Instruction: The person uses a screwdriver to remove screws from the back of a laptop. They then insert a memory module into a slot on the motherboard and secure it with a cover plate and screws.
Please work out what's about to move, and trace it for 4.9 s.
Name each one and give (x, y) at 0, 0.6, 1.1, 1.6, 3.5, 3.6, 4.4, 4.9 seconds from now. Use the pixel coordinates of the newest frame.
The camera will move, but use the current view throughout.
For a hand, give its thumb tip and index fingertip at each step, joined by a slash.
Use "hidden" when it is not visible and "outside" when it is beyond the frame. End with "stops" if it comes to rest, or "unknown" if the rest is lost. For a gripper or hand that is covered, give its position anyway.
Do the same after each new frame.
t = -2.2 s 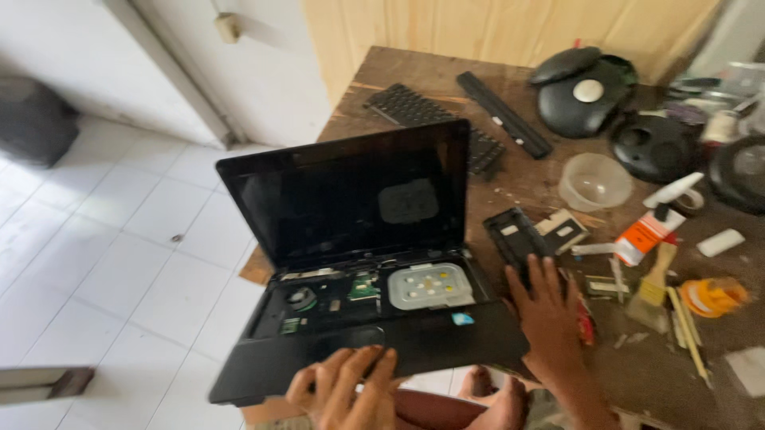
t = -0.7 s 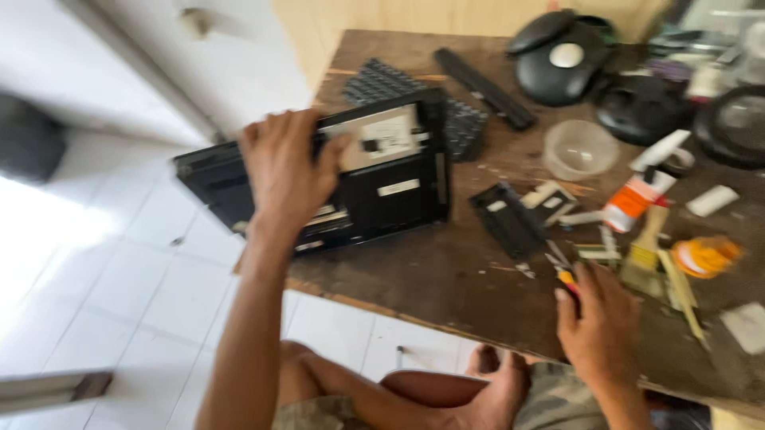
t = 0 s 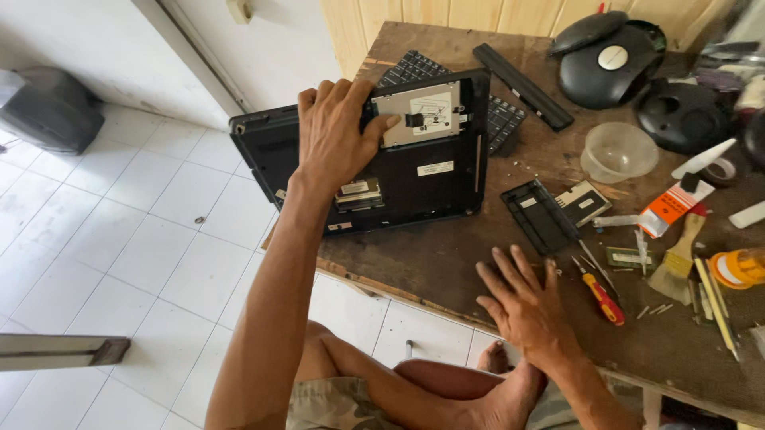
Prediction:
black laptop: (377, 158) (371, 157) (373, 157) (372, 159) hidden hidden (436, 227) (373, 233)
left hand: (402, 122)/(376, 96) (394, 113)/(379, 84) (381, 111)/(383, 89) (378, 110)/(379, 86) unknown
right hand: (483, 303)/(486, 268) (501, 284)/(513, 253) (503, 283)/(512, 255) (504, 282)/(513, 254) (551, 315)/(565, 284) (544, 313)/(566, 269) (493, 144)/(484, 145) (605, 238)/(600, 217)

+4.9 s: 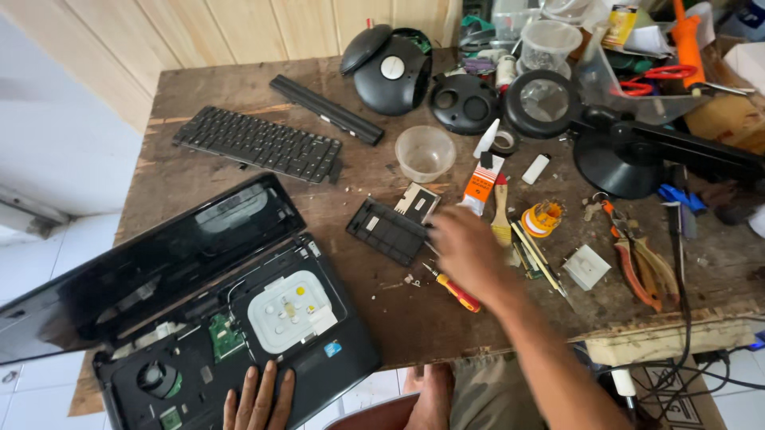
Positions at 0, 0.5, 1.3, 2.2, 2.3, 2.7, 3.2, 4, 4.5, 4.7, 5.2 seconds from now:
black laptop: (215, 328) (219, 345) (236, 342) (222, 364) (227, 345) (237, 308) (249, 305) (259, 305) (238, 318) stops
green memory module: (461, 246) (459, 245) (442, 263) (442, 263) (442, 263) (442, 263) (442, 263) (472, 240) (251, 318) (213, 336) (210, 347)
left hand: (297, 412)/(292, 377) outside/(260, 401) outside outside outside (81, 345)/(79, 348) (123, 345)/(123, 357) (159, 372)/(123, 354) (185, 364)/(174, 340) (191, 366)/(186, 342) (195, 366)/(200, 353)
right hand: (433, 244)/(423, 226) (470, 250)/(467, 242) (401, 329)/(372, 290) (373, 300)/(371, 249) (333, 258)/(333, 209) (308, 244)/(321, 211) (401, 295)/(404, 269) (477, 253)/(483, 237) (276, 317)/(261, 303) (241, 326)/(229, 320) (237, 331)/(229, 330)

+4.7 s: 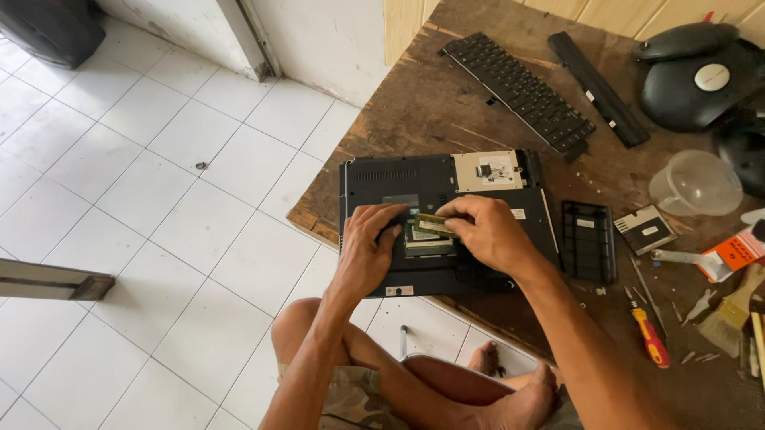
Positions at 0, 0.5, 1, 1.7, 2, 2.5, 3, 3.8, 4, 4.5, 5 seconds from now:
left hand: (400, 236)/(409, 216) (406, 238)/(413, 231) (414, 239)/(412, 232) (406, 223)/(401, 218) (405, 217)/(404, 213) (424, 235)/(421, 230) (422, 225)/(428, 216) (420, 228)/(423, 227) (417, 226)/(423, 226) stops
right hand: (448, 230)/(441, 220) (436, 233)/(430, 227) (445, 224)/(439, 219) (455, 215)/(451, 205) (458, 213)/(455, 204) (440, 213)/(440, 216) (442, 218)/(442, 208) (443, 231)/(438, 227) stops

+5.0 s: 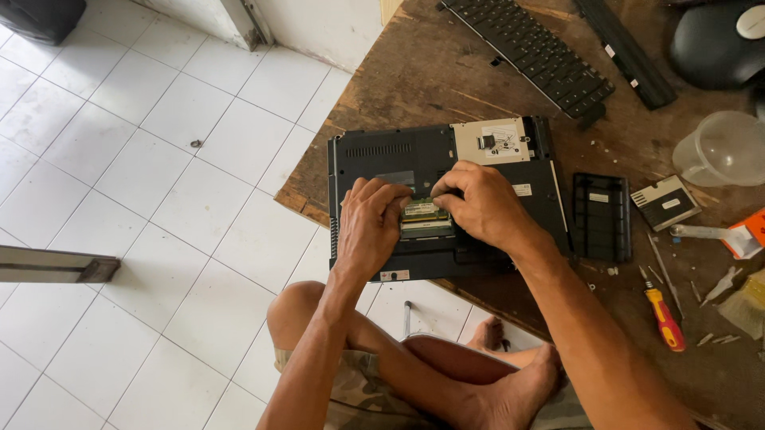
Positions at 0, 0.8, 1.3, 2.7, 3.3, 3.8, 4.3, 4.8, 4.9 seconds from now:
green memory module: hidden hidden hidden outside outside (763, 330) (759, 338) (531, 226) (470, 220)
left hand: (407, 202)/(412, 202) (409, 220)/(408, 219) (408, 231)/(407, 224) (434, 237)/(421, 219) (426, 234)/(415, 219) (402, 216)/(406, 202) (398, 221)/(402, 210) (406, 229)/(406, 199) (408, 234)/(406, 193)
right hand: (438, 205)/(436, 202) (444, 217)/(445, 210) (442, 216)/(442, 214) (491, 257)/(486, 238) (745, 361)/(761, 356) (748, 336)/outside (745, 339)/outside (549, 244)/(554, 217) (490, 231)/(492, 207)

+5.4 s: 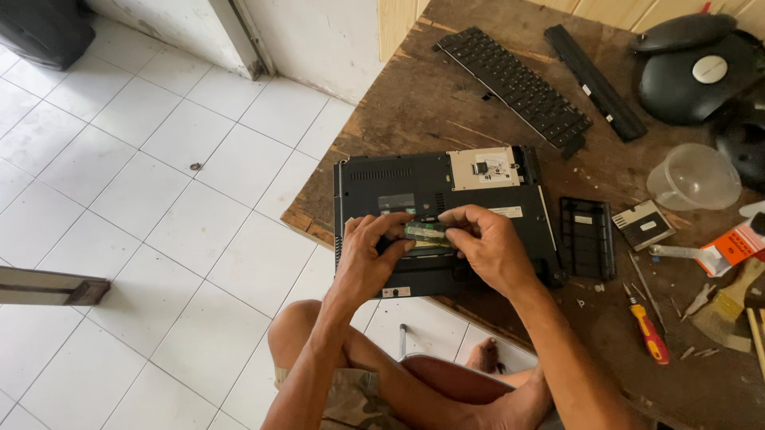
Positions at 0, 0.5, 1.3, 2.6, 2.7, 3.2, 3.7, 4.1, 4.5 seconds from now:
left hand: (413, 252)/(410, 225) (411, 249)/(416, 241) (405, 245)/(416, 241) (438, 292)/(414, 246) (433, 292)/(413, 246) (433, 286)/(414, 245) (436, 285)/(420, 243) (432, 286)/(417, 233) (430, 285)/(420, 243)
right hand: (448, 240)/(441, 227) (441, 241)/(438, 236) (439, 240)/(437, 236) (448, 248)/(436, 238) (449, 248)/(436, 238) (452, 246)/(435, 240) (452, 251)/(437, 238) (441, 247)/(439, 240) (439, 252)/(429, 246)

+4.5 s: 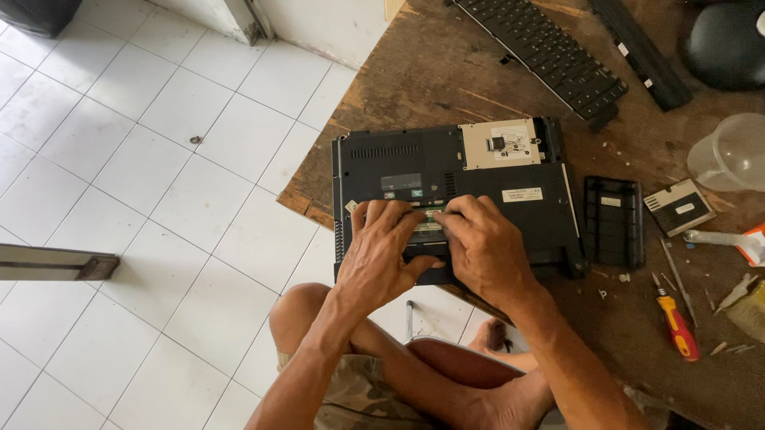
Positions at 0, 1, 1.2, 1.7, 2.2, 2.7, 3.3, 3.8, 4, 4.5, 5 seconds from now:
black plastic cover plate: (613, 222) (613, 222) (613, 222) (613, 222) (613, 222) (613, 222) (612, 221) (607, 218) (608, 219) (680, 190) (548, 193)
left hand: (438, 272)/(427, 227) (437, 272)/(427, 226) (436, 271)/(424, 226) (434, 267)/(425, 228) (424, 244)/(424, 229) (422, 242)/(425, 230) (422, 245)/(422, 232) (424, 242)/(423, 225) (424, 242)/(423, 225) (385, 222)/(393, 195) (418, 241)/(414, 201)
right hand: (449, 236)/(437, 229) (467, 230)/(453, 216) (462, 235)/(448, 220) (449, 259)/(446, 231) (450, 242)/(448, 227) (497, 227)/(498, 211) (624, 241)/(643, 226) (615, 216)/(642, 199) (632, 224)/(649, 202) (693, 204)/(711, 179) (564, 203)/(581, 202)

